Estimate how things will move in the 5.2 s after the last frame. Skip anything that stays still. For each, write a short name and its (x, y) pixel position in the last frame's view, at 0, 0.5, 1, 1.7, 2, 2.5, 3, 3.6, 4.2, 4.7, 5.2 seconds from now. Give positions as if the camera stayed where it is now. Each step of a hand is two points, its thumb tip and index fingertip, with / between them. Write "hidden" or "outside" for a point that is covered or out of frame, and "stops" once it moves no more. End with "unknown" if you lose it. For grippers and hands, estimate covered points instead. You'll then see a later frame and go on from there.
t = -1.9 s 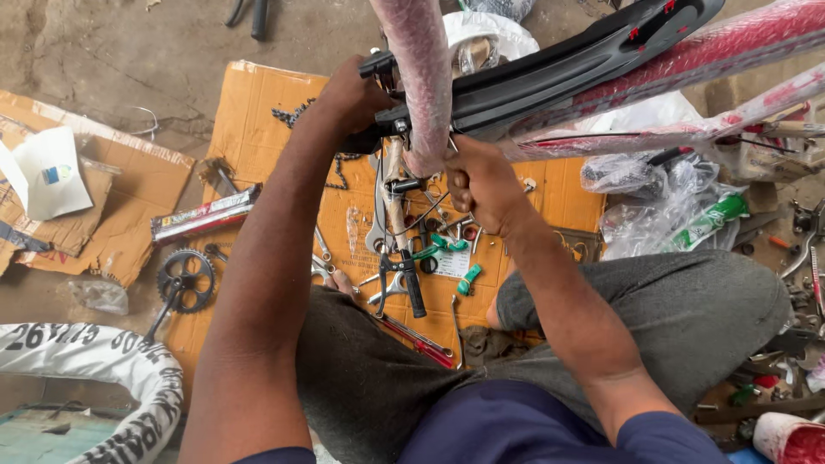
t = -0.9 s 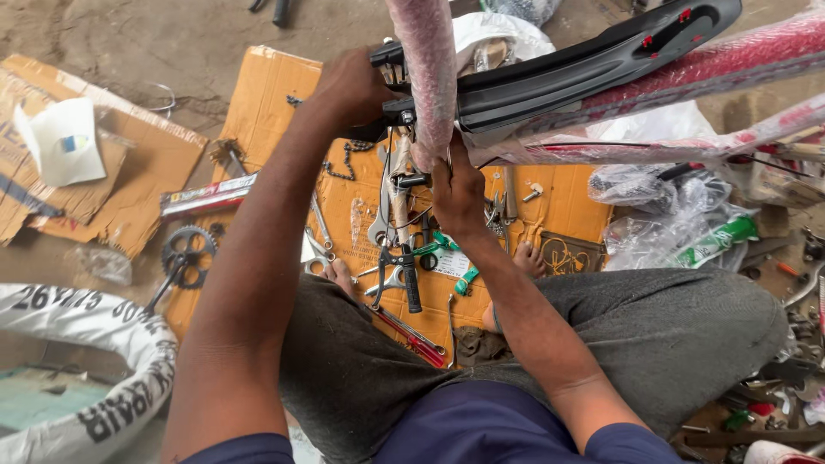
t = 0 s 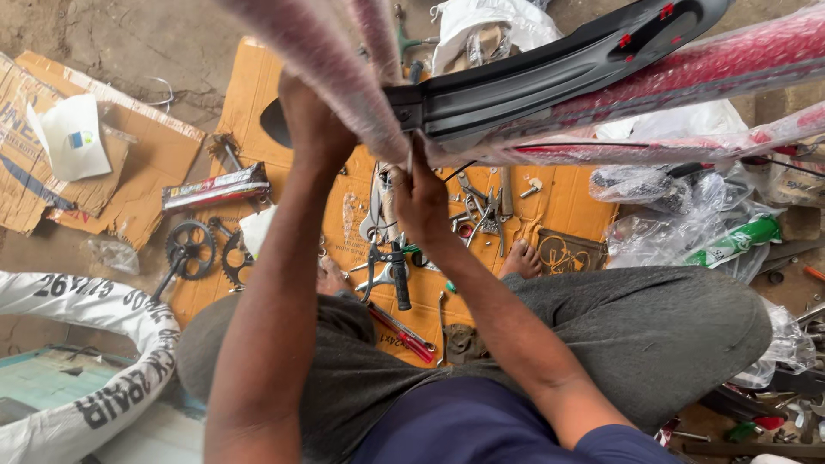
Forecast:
small silver wrench: (410, 155) (418, 157) (427, 160) (422, 161) (424, 158) (427, 155) (429, 150) (426, 197) (424, 224) (450, 325) (450, 325)
metal pliers: (482, 206) (482, 206) (482, 206) (482, 206) (482, 206) (482, 206) (482, 206) (482, 206) (482, 206) (482, 206) (465, 212)
left hand: (359, 57)/(350, 51) (348, 49)/(347, 44) (351, 43)/(351, 37) (347, 45)/(350, 42) (335, 55)/(342, 46) (340, 58)/(339, 47) (346, 53)/(354, 41) (348, 56)/(353, 45) unknown
right hand: (399, 166)/(415, 128) (417, 159)/(424, 128) (431, 162)/(434, 131) (431, 157)/(435, 132) (411, 161)/(415, 127) (426, 156)/(432, 125) (437, 156)/(431, 153) (413, 167)/(418, 130) (451, 227)/(447, 219) (480, 224)/(510, 204) (485, 237)/(491, 227)

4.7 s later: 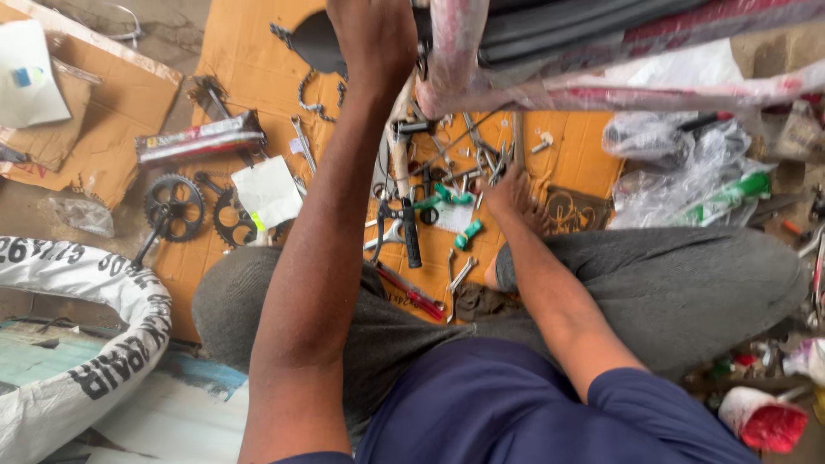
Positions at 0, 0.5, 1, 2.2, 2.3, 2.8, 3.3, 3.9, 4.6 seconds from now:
metal pliers: (489, 162) (482, 167) (473, 45) (477, 12) (488, 27) hidden hidden (475, 25) (504, 19)
right hand: (480, 185)/(510, 166) (490, 196)/(495, 187) (568, 54)/(543, 19) outside (585, 4)/(538, 12) (557, 23)/(520, 13) outside outside/(526, 3) (557, 6)/(482, 7)

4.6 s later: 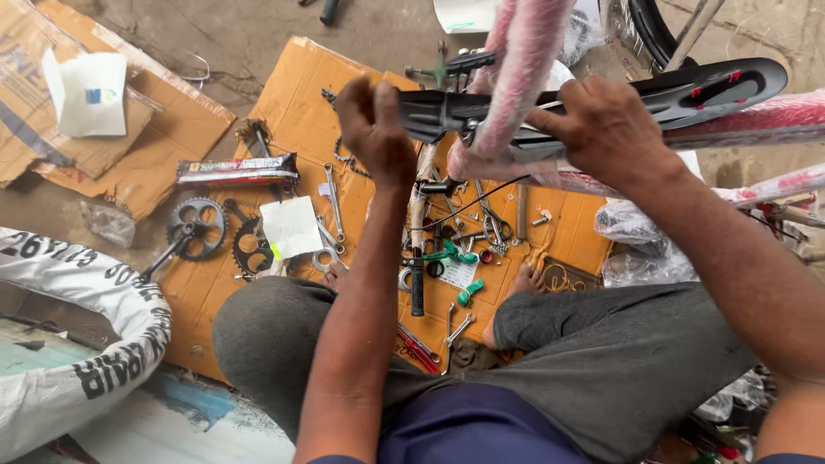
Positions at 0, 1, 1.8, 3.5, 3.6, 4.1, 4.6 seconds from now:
small silver wrench: (459, 329) (459, 329) (459, 329) (478, 227) (507, 191) (500, 156) (506, 182)
metal pliers: (541, 113) (487, 113) (527, 101) hidden (511, 259) stops
left hand: (384, 85)/(376, 80) (454, 92)/(453, 60) (454, 78)/(465, 68) (444, 82)/(439, 91) (451, 72)/(442, 86) (492, 69)/(479, 61) (483, 65)/(476, 62)
right hand: (571, 109)/(517, 101) (551, 117)/(523, 102) (601, 96)/(559, 91) (476, 238)/(468, 232) (491, 205)/(484, 190) (482, 162)/(490, 138) (484, 167)/(493, 137)

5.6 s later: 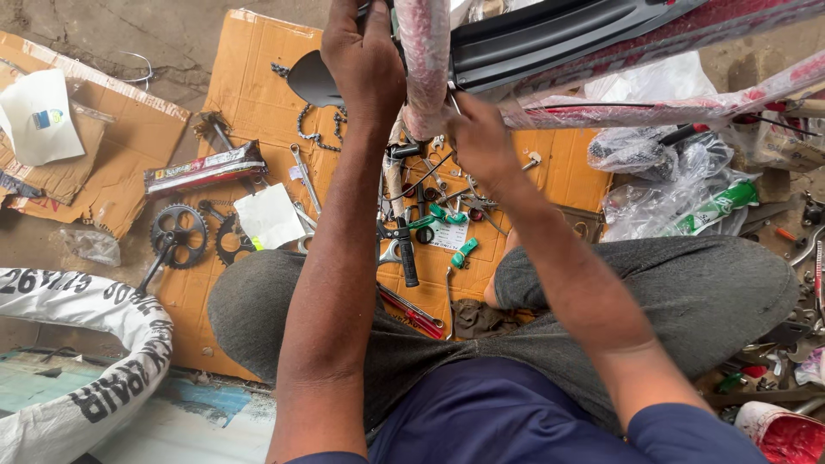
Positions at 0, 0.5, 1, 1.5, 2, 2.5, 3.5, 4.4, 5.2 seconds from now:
small silver wrench: (454, 103) (458, 97) (456, 92) (453, 88) (460, 130) (461, 124) (463, 110) hidden (443, 116)
left hand: outside outside outside outside/(387, 4) outside outside outside (384, 4)/outside (384, 7)/outside
right hand: (442, 105)/(441, 114) (457, 115)/(457, 92) (441, 113)/(447, 76) (435, 104)/(440, 90) (459, 153)/(459, 144) (444, 112)/(446, 85) (458, 120)/(460, 90) (445, 112)/(444, 83) (434, 117)/(433, 105)

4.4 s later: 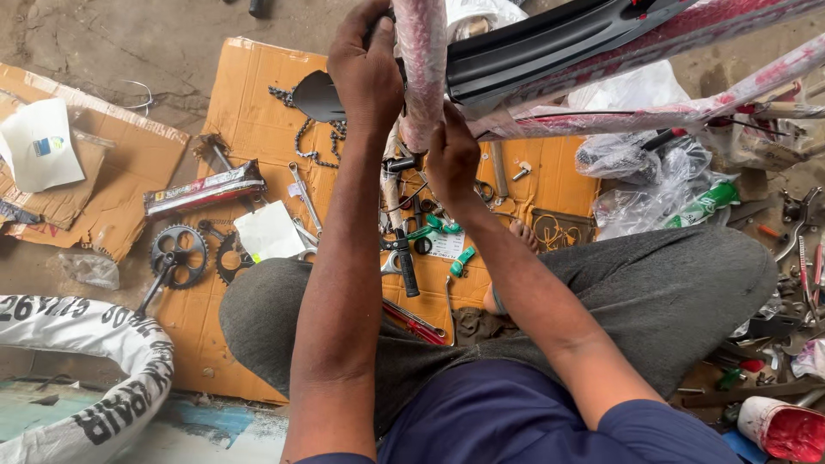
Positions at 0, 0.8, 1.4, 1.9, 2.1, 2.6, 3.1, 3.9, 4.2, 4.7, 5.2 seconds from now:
left hand: (383, 23)/(386, 4) (383, 27)/(385, 6) (384, 29)/(386, 8) (380, 33)/(382, 13) (382, 33)/(384, 13) (380, 30)/(382, 10) (380, 30)/(382, 10) (373, 24)/(376, 8) (387, 36)/(379, 19) (393, 38)/(392, 22) (399, 39)/(384, 11)
right hand: (442, 123)/(441, 96) (432, 128)/(430, 116) (450, 141)/(448, 118) (427, 146)/(429, 111) (430, 139)/(423, 137) (444, 135)/(441, 105) (426, 136)/(433, 107) (450, 139)/(447, 109) (435, 143)/(438, 112) (442, 149)/(433, 150) (432, 137)/(432, 111)

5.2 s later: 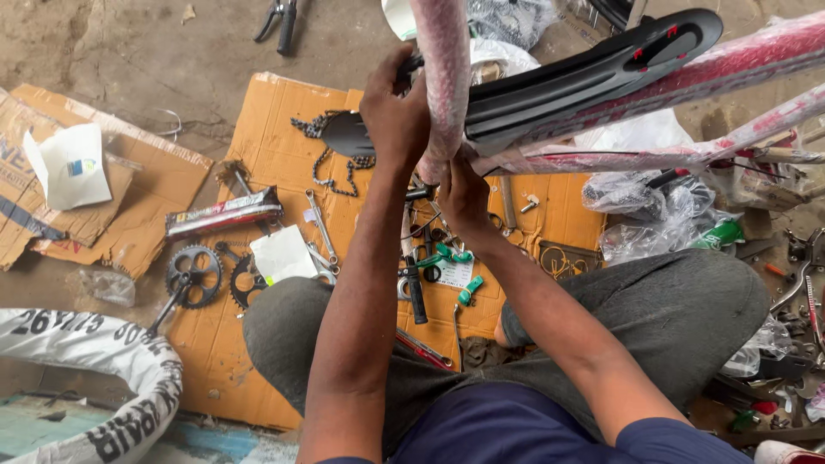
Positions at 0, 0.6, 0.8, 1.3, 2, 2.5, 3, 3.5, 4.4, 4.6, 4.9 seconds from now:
right hand: (446, 162)/(447, 138) (459, 162)/(458, 133) (455, 159)/(456, 133) (458, 152)/(458, 130) (450, 162)/(446, 152) (468, 158)/(465, 153) (460, 165)/(460, 140) (455, 161)/(449, 130) (454, 162)/(457, 133) (455, 165)/(449, 132) (452, 170)/(444, 164)

